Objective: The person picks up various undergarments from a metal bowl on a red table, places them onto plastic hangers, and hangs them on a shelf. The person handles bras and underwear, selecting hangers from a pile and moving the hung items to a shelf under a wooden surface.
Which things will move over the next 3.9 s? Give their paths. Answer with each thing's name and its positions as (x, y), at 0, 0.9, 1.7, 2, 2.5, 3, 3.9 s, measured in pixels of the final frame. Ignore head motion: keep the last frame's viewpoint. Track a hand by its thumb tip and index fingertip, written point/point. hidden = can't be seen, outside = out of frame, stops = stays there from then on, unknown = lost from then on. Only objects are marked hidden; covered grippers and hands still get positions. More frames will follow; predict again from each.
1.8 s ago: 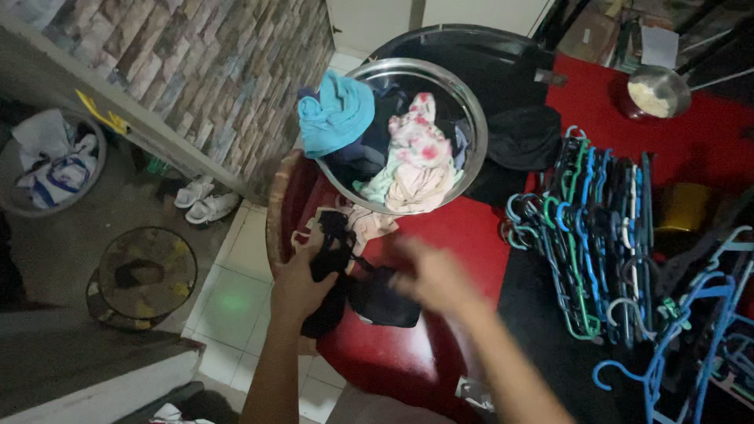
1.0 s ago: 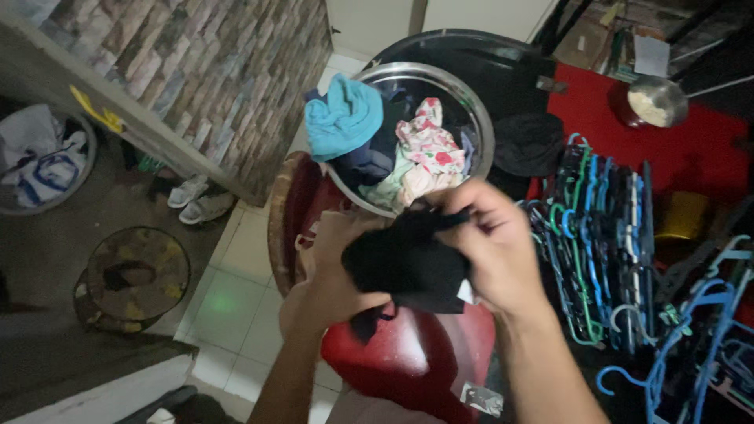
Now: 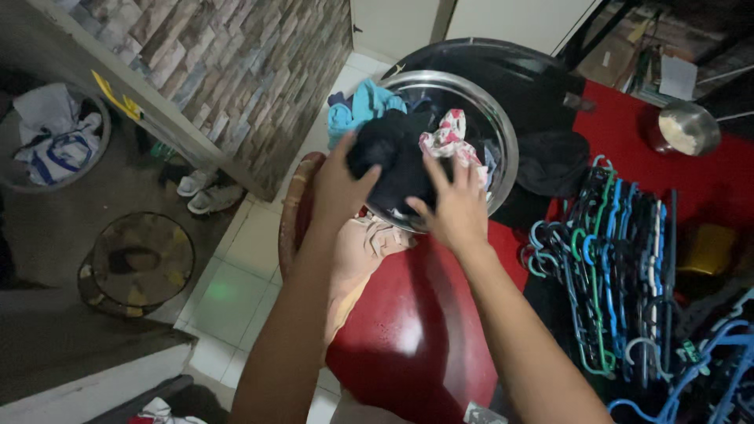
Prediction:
black bra: (395, 159) (374, 156) stops
beige bra: (359, 250) (348, 269) (478, 141) (414, 165) (423, 166) stops
white bra with pink bow: hidden hidden (351, 261) (350, 273) (370, 242) (338, 213) (309, 222)
orange striped bra: (339, 316) (339, 316) hidden hidden (347, 313) (430, 238) (470, 112)
left hand: (376, 169)/(351, 133) (334, 294)/(318, 257) (358, 242)/(337, 216) (335, 287)/(326, 260) (374, 237)/(362, 192) (304, 225)/(311, 227) (312, 241)/(299, 216)
right hand: (409, 202)/(432, 147) (367, 314)/(373, 247) (504, 131)/(571, 101) (418, 224)/(416, 181) (374, 252)/(390, 203) (445, 250)/(454, 202) (436, 182)/(445, 152)

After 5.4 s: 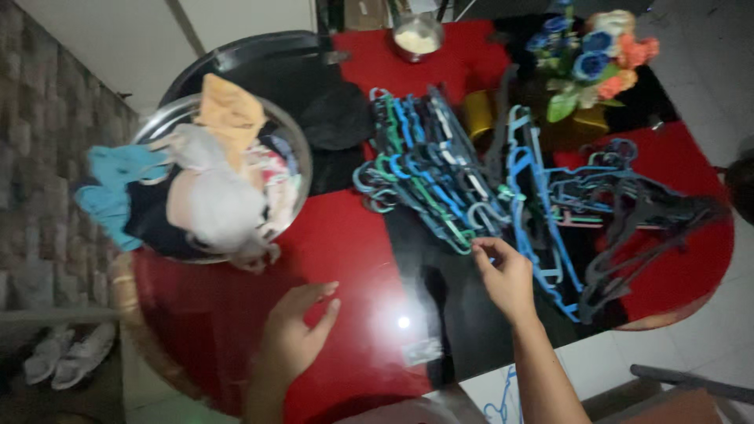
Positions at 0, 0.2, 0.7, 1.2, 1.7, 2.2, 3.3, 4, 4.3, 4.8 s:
white bra with pink bow: (218, 198) (218, 198) (218, 198) (218, 198) (218, 198) (218, 198) (139, 166) (108, 293) (161, 280) (239, 308)
black plastic hanger: (642, 224) (642, 224) (642, 224) (644, 237) (696, 220) (550, 207) (440, 218) (406, 231) (402, 234) (373, 250)
left hand: (335, 303)/(331, 286) (378, 299)/(373, 281) (546, 303)/(541, 271) (625, 298)/(625, 264) (537, 277)/(529, 241) (315, 242)/(299, 224) (124, 138)/(93, 108) (138, 261)/(63, 157) (182, 261)/(115, 149) (265, 301)/(211, 206)
right hand: (475, 246)/(475, 243) (526, 255)/(525, 251) (639, 243)/(644, 231) (634, 231)/(637, 209) (700, 236)/(712, 220) (526, 229)/(524, 219) (454, 229)/(456, 217) (416, 241)/(413, 238) (402, 243)/(401, 236) (374, 258)/(371, 252)

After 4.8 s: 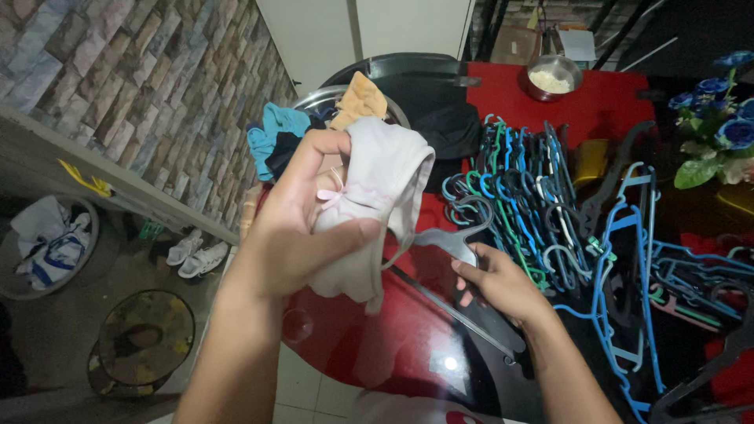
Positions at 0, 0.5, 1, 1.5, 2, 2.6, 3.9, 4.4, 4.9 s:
white bra with pink bow: (368, 206) (374, 209) (376, 227) (374, 225) (378, 231) (397, 229) (377, 225) (369, 201) (394, 192)
black plastic hanger: (457, 247) (454, 248) (471, 229) (471, 227) (476, 202) (471, 200) (475, 198) (491, 188) (577, 172)
left hand: (372, 230)/(360, 153) (375, 244)/(364, 162) (377, 264)/(369, 192) (375, 259)/(367, 182) (387, 232)/(390, 193) (400, 236)/(401, 200) (381, 193)/(361, 174) (356, 176)/(334, 172) (309, 176)/(299, 176)
right hand: (454, 263)/(453, 259) (449, 265)/(448, 263) (464, 245)/(463, 249) (466, 243)/(466, 243) (473, 222)/(475, 212) (468, 217)/(469, 216) (472, 220)/(486, 202) (488, 207)/(500, 192) (567, 198)/(580, 185)

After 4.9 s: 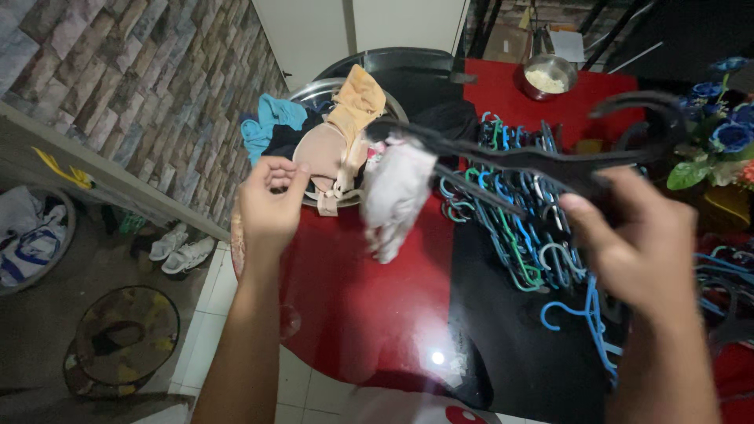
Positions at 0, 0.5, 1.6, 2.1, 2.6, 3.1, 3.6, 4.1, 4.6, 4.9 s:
white bra with pink bow: (395, 188) (454, 177) (459, 191) (449, 189) (446, 201) (456, 205) (429, 234) hidden hidden hidden
orange striped bra: (356, 106) (356, 106) (357, 155) (370, 212) (376, 212) (351, 119) (396, 188) (445, 215) (464, 238) (467, 215)
black plastic hanger: (577, 174) (617, 190) (606, 208) (595, 206) (591, 211) (562, 212) (510, 201) (493, 226) (492, 217) (491, 211)
left hand: (305, 170)/(295, 169) (328, 148)/(298, 134) (350, 186)/(346, 208) (362, 247)/(349, 247) (377, 216)/(373, 215) (326, 104)/(340, 90) (360, 208)/(385, 170) (404, 234)/(435, 170) (419, 257)/(446, 224) (434, 249)/(452, 215)
right hand: (567, 200)/(579, 187) (609, 213)/(627, 203) (602, 228)/(616, 224) (592, 226)/(609, 217) (589, 231)/(603, 222) (555, 235)/(569, 220) (509, 225)/(515, 216) (482, 232)/(482, 227) (481, 233)/(476, 224) (475, 234)/(474, 228)

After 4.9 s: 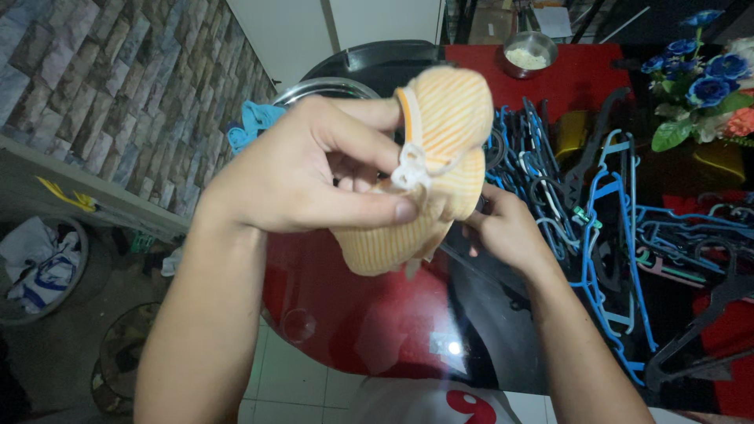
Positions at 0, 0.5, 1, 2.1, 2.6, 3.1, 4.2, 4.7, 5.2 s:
beige bra: (310, 156) (310, 156) (310, 156) (310, 156) (310, 156) (317, 156) (296, 166) (323, 169) (357, 232)
white bra with pink bow: hidden (367, 158) (374, 154) (363, 188) (369, 166) (376, 174) (392, 162) (399, 176) hidden
orange striped bra: (418, 174) (409, 207) (417, 210) (429, 235) (424, 221) (431, 212) (445, 206) (438, 214) (442, 219)
black plastic hanger: (472, 188) (469, 179) (475, 166) (454, 179) (471, 167) (483, 158) (499, 149) (488, 163) (478, 171)
left hand: (401, 215)/(417, 184) (393, 221)/(403, 211) (397, 230)/(405, 223) (440, 210)/(457, 206) (418, 208)/(403, 189) (304, 159)/(293, 153) (279, 134)/(291, 111) (266, 173)/(261, 87) (366, 222)/(393, 190)
right hand: (460, 211)/(459, 206) (464, 201)/(464, 196) (472, 190)/(474, 187) (460, 202)/(464, 189) (472, 194)/(482, 177) (482, 186)/(494, 169) (498, 177)/(510, 159) (486, 190)/(491, 181) (476, 193)/(481, 183)

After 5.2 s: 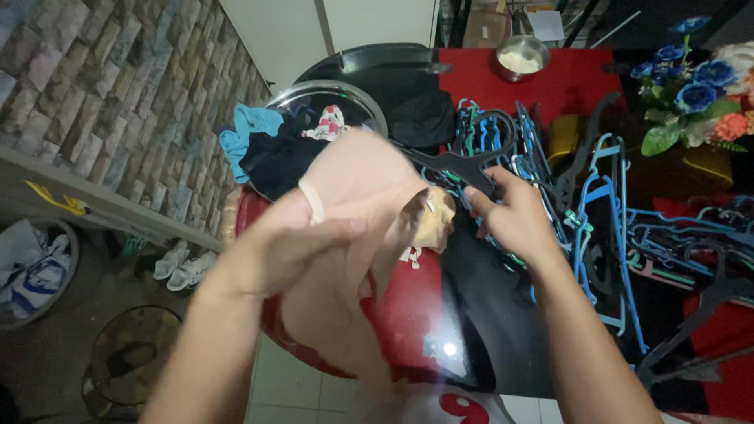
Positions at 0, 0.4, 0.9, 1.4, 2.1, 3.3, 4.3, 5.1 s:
beige bra: (348, 236) (378, 178) (442, 161) (456, 175) (426, 226) (447, 257) (451, 261) (473, 245)
white bra with pink bow: hidden hidden hidden hidden (361, 174) (379, 182) (369, 173) (374, 153)
orange striped bra: (435, 219) (424, 237) hidden hidden hidden (423, 205) (412, 199) (421, 185)
black plastic hanger: (469, 171) (460, 202) (472, 256) (471, 252) (441, 163) (459, 161) (450, 160) (476, 138)
left hand: (357, 226)/(383, 192) (364, 182)/(414, 86) (421, 153)/(486, 19) (430, 199)/(479, 113) (413, 245)/(469, 188) (440, 256)/(444, 263) (476, 231)/(475, 226) (459, 222)/(447, 210)
right hand: (467, 192)/(472, 183) (463, 179)/(453, 189) (460, 174)/(447, 184) (457, 169)/(446, 175) (462, 179)/(455, 178) (476, 176)/(465, 183) (467, 174)/(463, 178) (488, 156)/(479, 166)

